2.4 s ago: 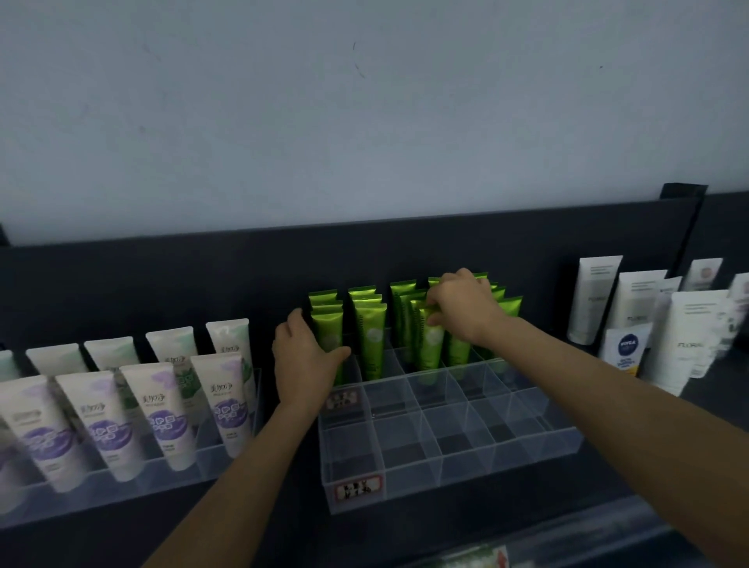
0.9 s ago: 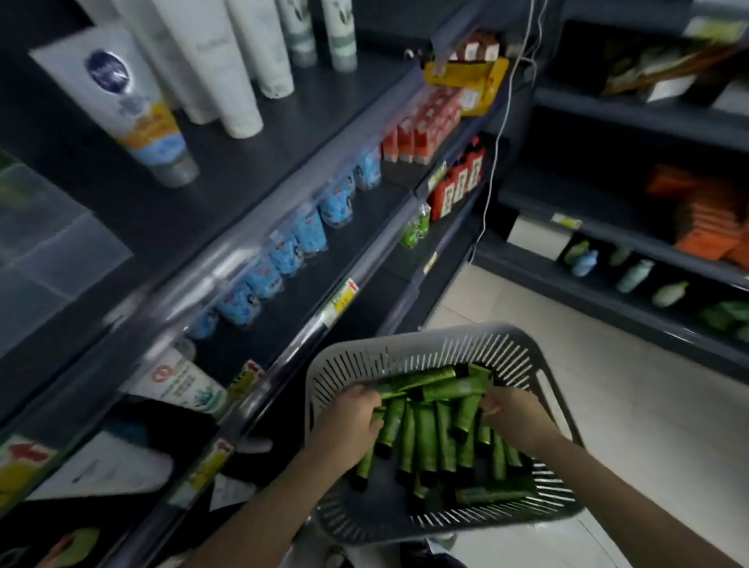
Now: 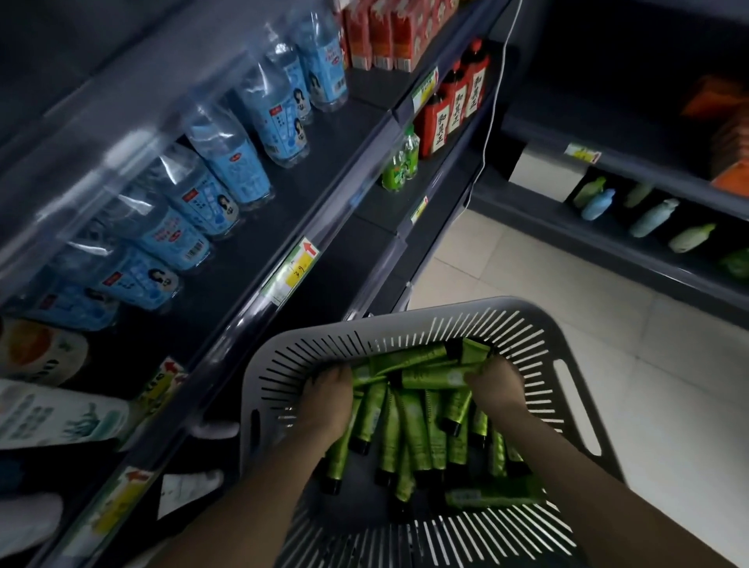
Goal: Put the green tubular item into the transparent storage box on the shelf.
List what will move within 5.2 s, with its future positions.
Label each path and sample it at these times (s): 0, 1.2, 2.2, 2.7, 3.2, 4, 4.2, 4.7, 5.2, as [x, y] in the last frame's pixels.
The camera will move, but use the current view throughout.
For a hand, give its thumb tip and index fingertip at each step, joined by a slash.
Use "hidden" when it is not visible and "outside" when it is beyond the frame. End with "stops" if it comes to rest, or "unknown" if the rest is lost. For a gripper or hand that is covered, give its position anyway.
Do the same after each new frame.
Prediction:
green tube with black cap: [365, 378] [65, 326] hidden hidden hidden hidden hidden hidden hidden
green tube with black cap: [435, 377] [168, 298] hidden hidden hidden hidden hidden hidden hidden
left hand: [338, 388]/[347, 370] [75, 376]/[54, 339] unknown
right hand: [470, 375]/[483, 375] [71, 158]/[92, 207] unknown

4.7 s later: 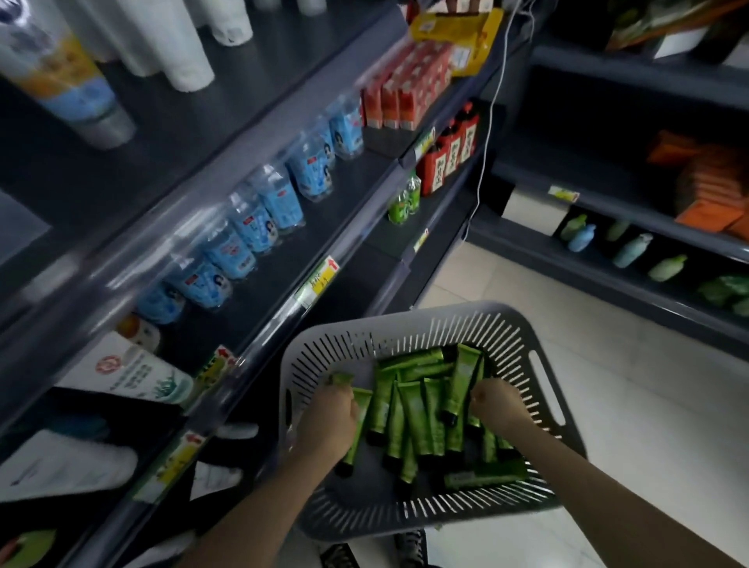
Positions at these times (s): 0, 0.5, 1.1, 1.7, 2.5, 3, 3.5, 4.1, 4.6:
green tube with black cap: [415, 418] [415, 414] [407, 401] [240, 244] outside outside outside outside outside
green tube with black cap: [461, 381] [460, 378] [454, 379] [316, 212] outside outside outside outside outside
left hand: [347, 398]/[350, 411] [422, 417]/[406, 429] [421, 432]/[411, 424] [282, 290]/[251, 278] outside outside outside outside [316, 363]/[295, 314]
right hand: [476, 406]/[475, 409] [450, 396]/[461, 407] [446, 403]/[456, 405] [293, 282]/[308, 250] outside outside outside outside/[20, 118] [404, 350]/[408, 332]

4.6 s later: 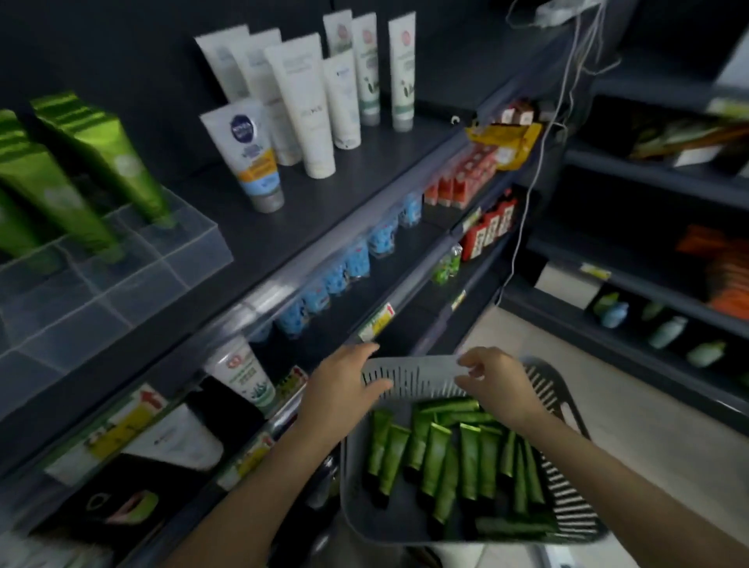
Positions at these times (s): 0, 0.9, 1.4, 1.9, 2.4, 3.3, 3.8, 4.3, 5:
green tube with black cap: [435, 459] [435, 459] [436, 466] [432, 485] [409, 425] [17, 212] outside outside outside
green tube with black cap: [470, 461] [470, 461] [470, 468] [470, 466] [455, 414] [65, 183] outside outside [3, 232]
left hand: [391, 379]/[376, 341] [430, 461]/[429, 466] [426, 435]/[434, 425] [434, 448]/[437, 447] [412, 385]/[416, 383] outside outside outside outside
right hand: [457, 381]/[460, 368] [478, 441]/[478, 437] [474, 442]/[480, 428] [472, 446]/[469, 435] [460, 393]/[457, 387] [79, 122]/[30, 102] outside outside outside

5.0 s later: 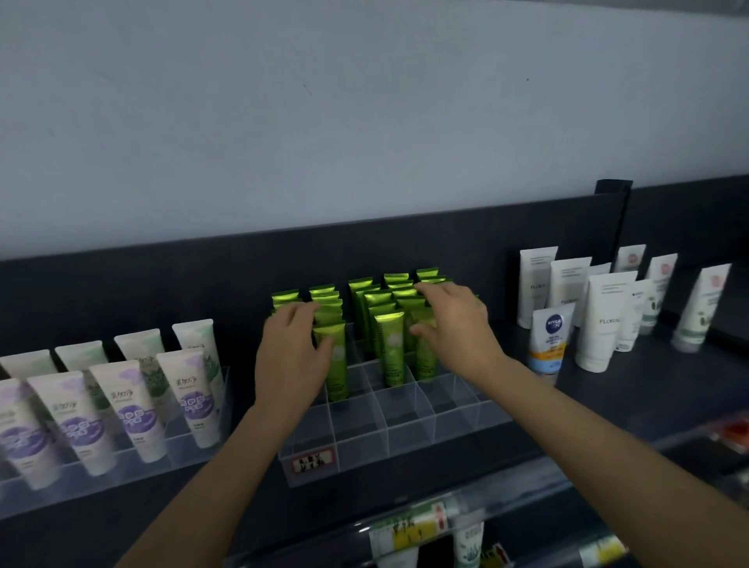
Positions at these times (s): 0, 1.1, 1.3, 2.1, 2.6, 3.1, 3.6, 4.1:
green tube with black cap: outside outside outside outside outside [647, 562] [514, 386] [308, 339]
green tube with black cap: outside outside outside outside outside outside [568, 398] [386, 342]
left hand: [330, 337]/[319, 302] outside outside outside outside outside/[657, 552] [528, 371]/[520, 370] [321, 336]/[313, 322]
right hand: [413, 323]/[416, 280] outside outside outside outside outside/[692, 553] [557, 376]/[545, 355] [378, 335]/[387, 309]

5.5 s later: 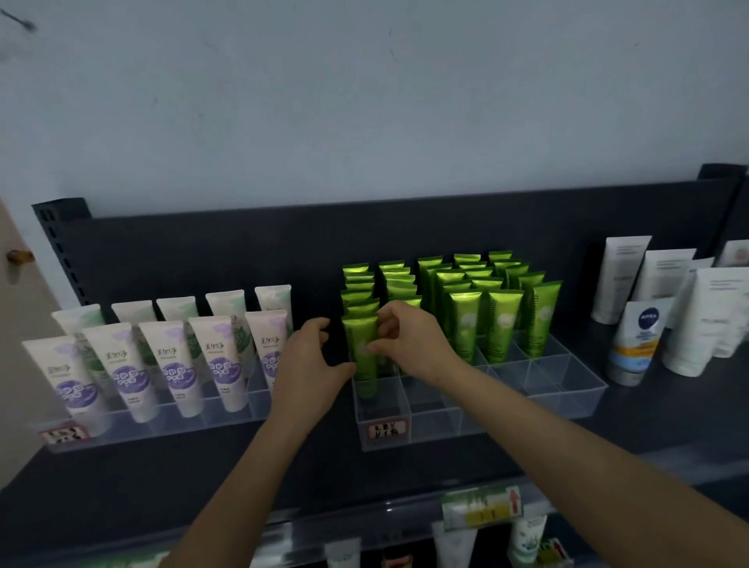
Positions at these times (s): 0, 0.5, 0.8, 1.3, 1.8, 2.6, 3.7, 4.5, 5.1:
green tube with black cap: outside outside outside outside outside outside [662, 418] [422, 327] [417, 335]
green tube with black cap: outside outside outside outside outside outside outside [492, 319] [471, 331]
left hand: [354, 363]/[326, 315] [473, 391]/[458, 353] [641, 504]/[631, 459] outside outside outside [717, 432]/[672, 413] [445, 339]/[423, 326] [443, 343]/[395, 282]
right hand: [363, 344]/[375, 316] [508, 401]/[512, 387] [669, 522]/[666, 505] outside outside outside [729, 459]/outside [471, 331]/[494, 325] [464, 348]/[484, 335]

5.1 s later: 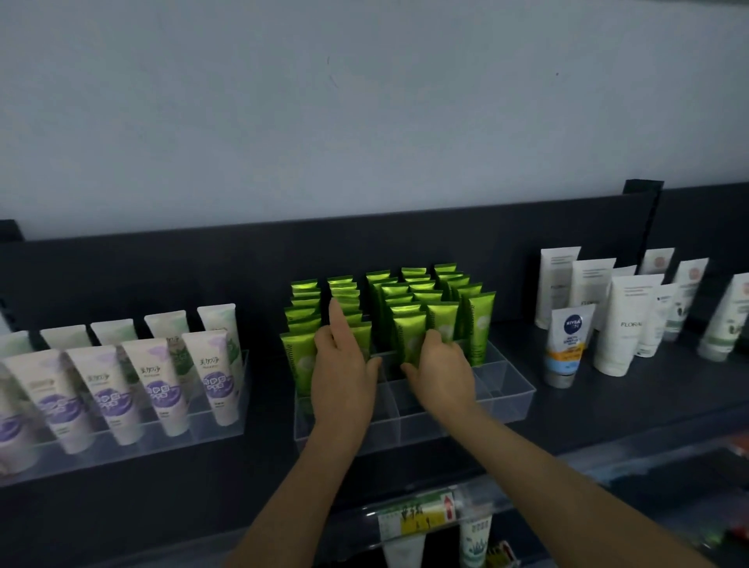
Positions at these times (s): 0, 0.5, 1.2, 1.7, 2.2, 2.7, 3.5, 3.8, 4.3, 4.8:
green tube with black cap: [410, 343] [436, 355] stops
green tube with black cap: outside outside outside outside outside outside [568, 501] [519, 385] [461, 320] [436, 340]
green tube with black cap: outside outside outside outside outside outside [660, 520] [590, 399] [517, 309] [493, 325]
left hand: [381, 356]/[330, 298] [453, 392]/[443, 357] outside outside outside outside [630, 488]/[636, 480] [565, 369]/[555, 358] [495, 301]/[482, 276] [467, 316]/[452, 291]
right hand: [405, 359]/[423, 347] [479, 392]/[500, 366] outside outside outside outside [667, 545]/[674, 534] [599, 422]/[603, 415] [516, 325]/[521, 303] [496, 340]/[500, 322]

